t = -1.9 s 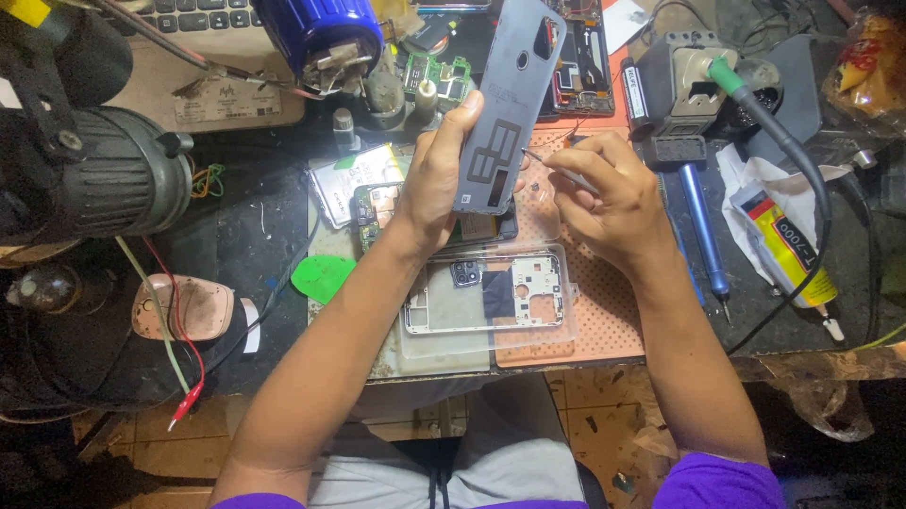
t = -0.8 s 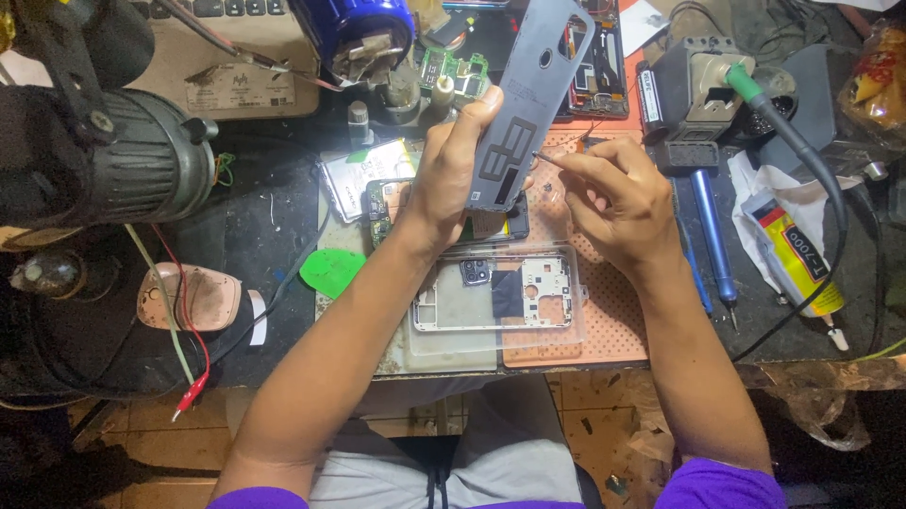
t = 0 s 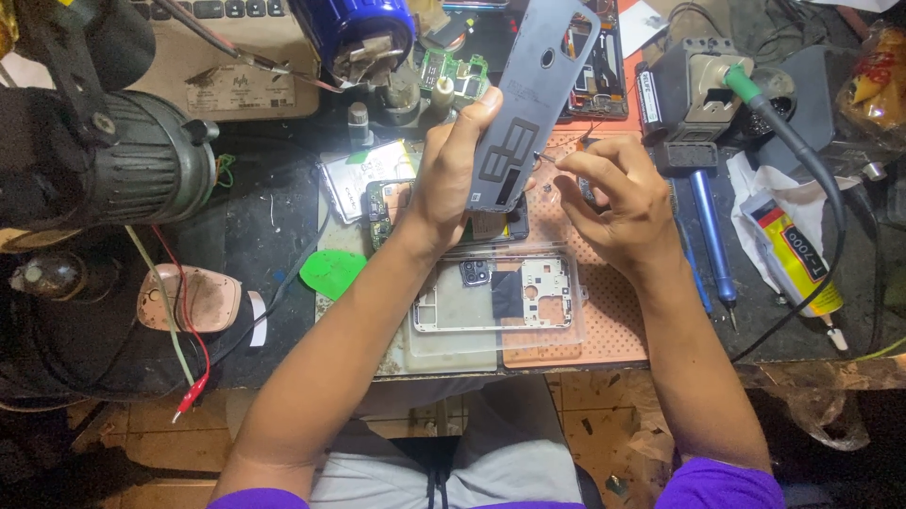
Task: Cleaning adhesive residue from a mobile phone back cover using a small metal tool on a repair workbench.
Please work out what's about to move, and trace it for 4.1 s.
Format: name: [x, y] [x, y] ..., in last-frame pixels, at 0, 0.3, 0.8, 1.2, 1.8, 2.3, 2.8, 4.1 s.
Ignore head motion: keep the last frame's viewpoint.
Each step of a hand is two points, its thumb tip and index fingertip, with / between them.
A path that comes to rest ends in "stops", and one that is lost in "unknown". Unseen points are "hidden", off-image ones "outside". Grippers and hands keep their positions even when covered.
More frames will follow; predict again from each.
left hand: [497, 88]/[530, 156] [499, 93]/[528, 164] [497, 92]/[535, 152] [506, 94]/[539, 146] [514, 104]/[539, 151] [502, 95]/[542, 132] [501, 91]/[544, 135] [494, 86]/[544, 127]
right hand: [567, 176]/[562, 167] [573, 179]/[561, 164] [590, 193]/[565, 161] [576, 177]/[567, 168] [586, 194]/[557, 163] [568, 190]/[558, 169] [585, 196]/[554, 163] [562, 187]/[554, 171]

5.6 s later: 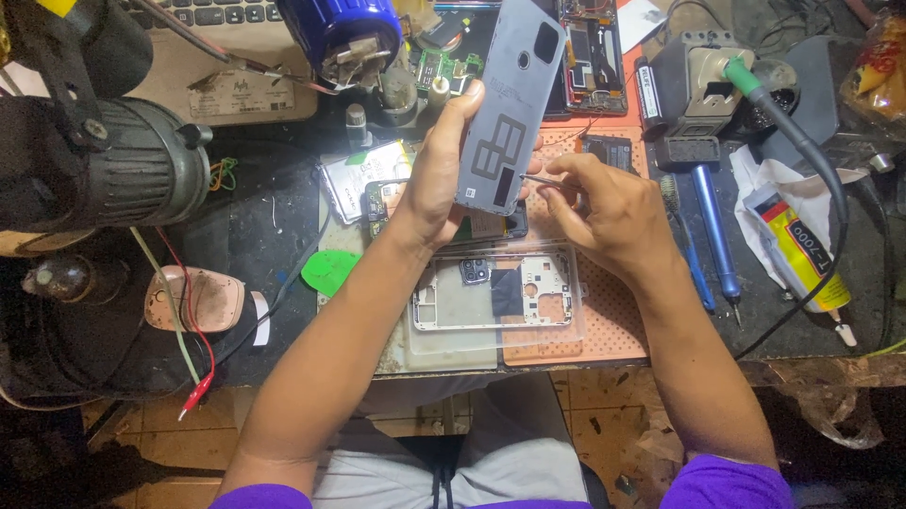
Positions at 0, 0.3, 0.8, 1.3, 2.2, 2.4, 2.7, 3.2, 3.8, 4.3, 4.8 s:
gray phone back cover: [511, 107] [509, 107] [507, 102] [503, 102] [503, 94] [502, 92] stops
left hand: [476, 85]/[536, 114] [474, 84]/[535, 113] [470, 83]/[531, 110] [465, 78]/[524, 108] [463, 81]/[528, 110] [450, 75]/[527, 108] [457, 81]/[528, 107] [460, 77]/[526, 102] stops
right hand: [553, 188]/[553, 179] [543, 191]/[536, 169] [551, 194]/[548, 179] [547, 193]/[538, 180] [553, 189]/[555, 183] [550, 188]/[543, 179] [551, 187]/[545, 183] [547, 199]/[549, 179] [558, 186]/[550, 180] [560, 180]/[552, 176] [554, 197]/[544, 184]

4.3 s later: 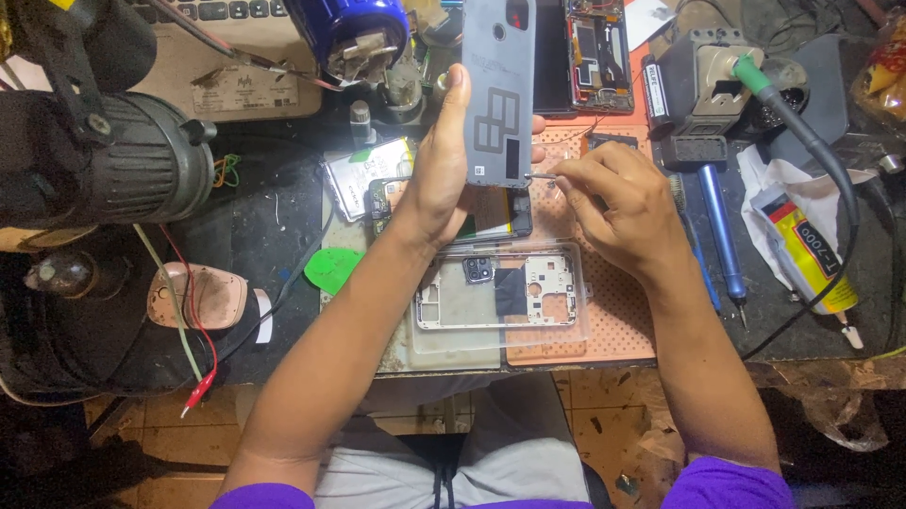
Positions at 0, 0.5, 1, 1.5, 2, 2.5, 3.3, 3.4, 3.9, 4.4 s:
thin metal scraping tool: [556, 180] [561, 192] [560, 185] [557, 190] [555, 188] [575, 182] [572, 182] [568, 178] [568, 176] [598, 164]
left hand: [456, 70]/[528, 98] [463, 73]/[527, 102] [455, 71]/[528, 105] [459, 75]/[527, 100] [460, 80]/[528, 106] [523, 109]/[527, 119] [539, 106]/[535, 116] [542, 105]/[535, 114] [531, 93]/[535, 116] [526, 105]/[532, 116]
right hand: [566, 179]/[558, 175] [560, 196]/[549, 183] [568, 200]/[544, 177] [571, 200]/[541, 182] [562, 200]/[544, 185] [568, 188]/[556, 173] [565, 184]/[550, 172] [568, 182]/[547, 172] [564, 176]/[553, 168] [584, 167]/[580, 152]

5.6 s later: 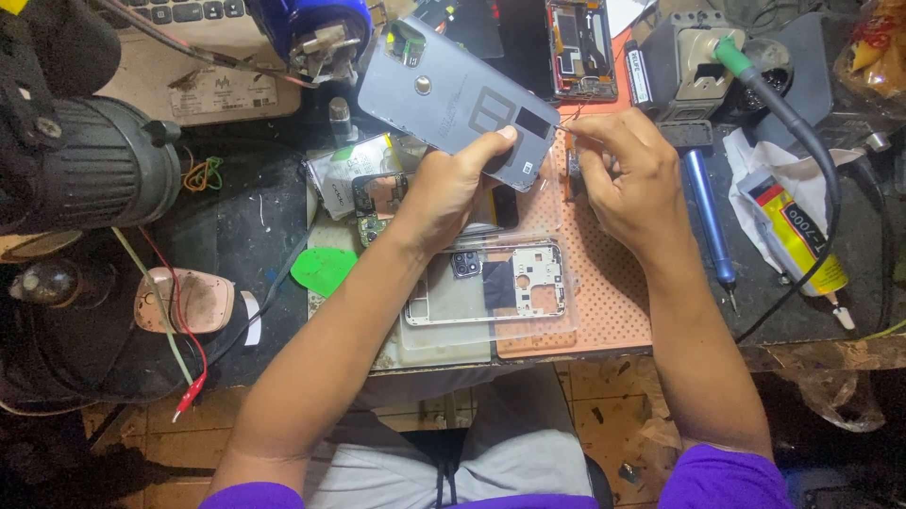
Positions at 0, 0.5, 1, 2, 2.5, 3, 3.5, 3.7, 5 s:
thin metal scraping tool: [587, 141] [584, 151] [582, 147] [583, 157] [581, 159] [578, 157] [573, 165] stops
right hand: [581, 142]/[565, 130] [572, 152]/[565, 135] [566, 156]/[561, 139] [562, 153]/[560, 137] [560, 160]/[556, 140] [569, 151]/[553, 146] [560, 162]/[548, 153] [566, 159]/[548, 154] [553, 171]/[553, 154]

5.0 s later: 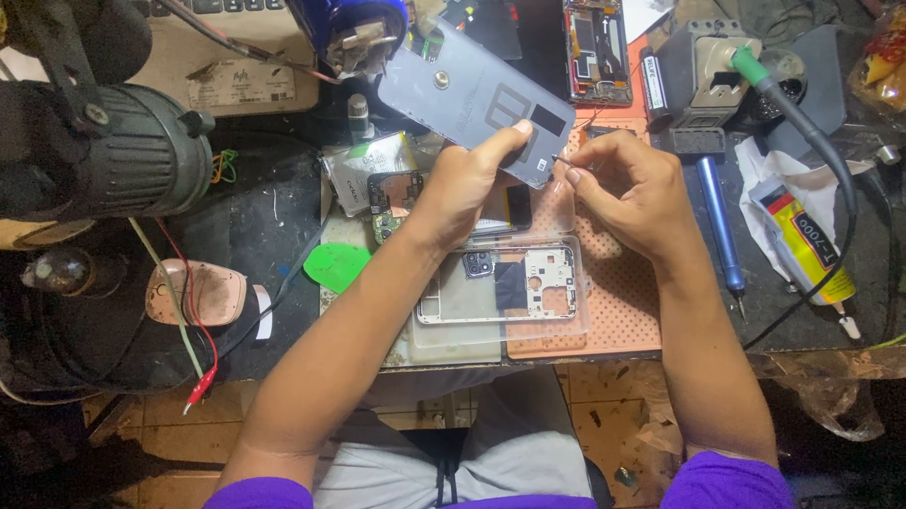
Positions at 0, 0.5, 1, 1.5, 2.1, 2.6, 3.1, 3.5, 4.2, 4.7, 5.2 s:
thin metal scraping tool: [583, 170] [583, 172] [584, 173] [582, 175] [580, 174] [584, 173] [603, 172] [601, 168] [598, 183] stops
left hand: [541, 131]/[516, 118] [545, 129]/[522, 116] [545, 128]/[533, 123] [533, 128]/[526, 122] [532, 128]/[527, 118] [537, 127]/[521, 115] [544, 128]/[533, 149] [551, 137]/[545, 139] [557, 139]/[543, 136] [552, 149]/[531, 137] [553, 140]/[534, 134]
right hand: [567, 174]/[569, 157] [573, 165]/[558, 158] [571, 174]/[561, 158] [572, 174]/[556, 170] [579, 175]/[553, 165] [576, 185]/[562, 171] [600, 185]/[585, 168] [596, 169]/[584, 158] [587, 182]/[576, 172] stops

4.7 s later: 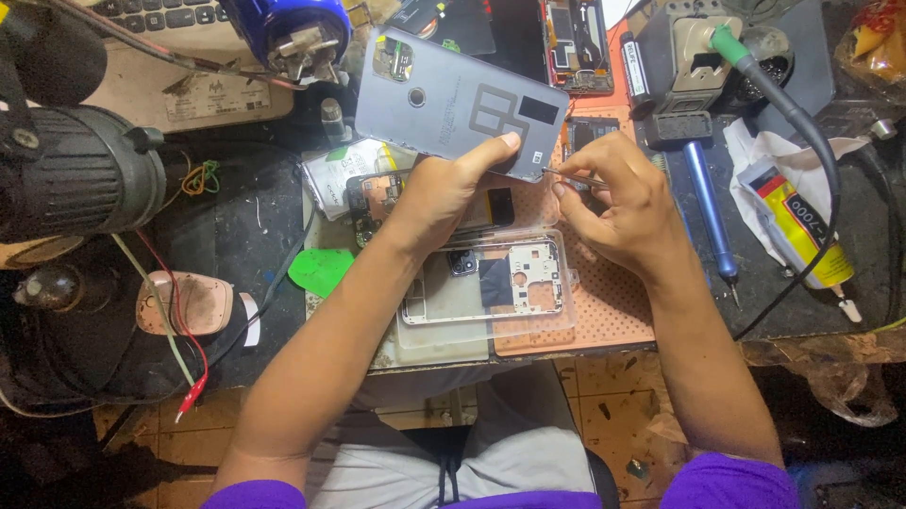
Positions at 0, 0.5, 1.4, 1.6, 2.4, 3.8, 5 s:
gray phone back cover: [462, 105] [455, 103] [516, 134] [503, 159] [450, 189] [465, 184] [468, 183]
thin metal scraping tool: [578, 180] [576, 178] [628, 143] [618, 152] [577, 172] [579, 180] [576, 170]
left hand: [522, 145]/[507, 133] [521, 135]/[509, 130] [380, 131]/[561, 123] [378, 86]/[555, 105] [488, 103]/[542, 164] [486, 95]/[534, 156] [490, 91]/[530, 149]
right hand: [565, 181]/[558, 168] [563, 180]/[557, 169] [615, 141]/[626, 132] [609, 148]/[613, 140] [570, 174]/[568, 169] [564, 182]/[566, 166] [566, 174]/[564, 161]

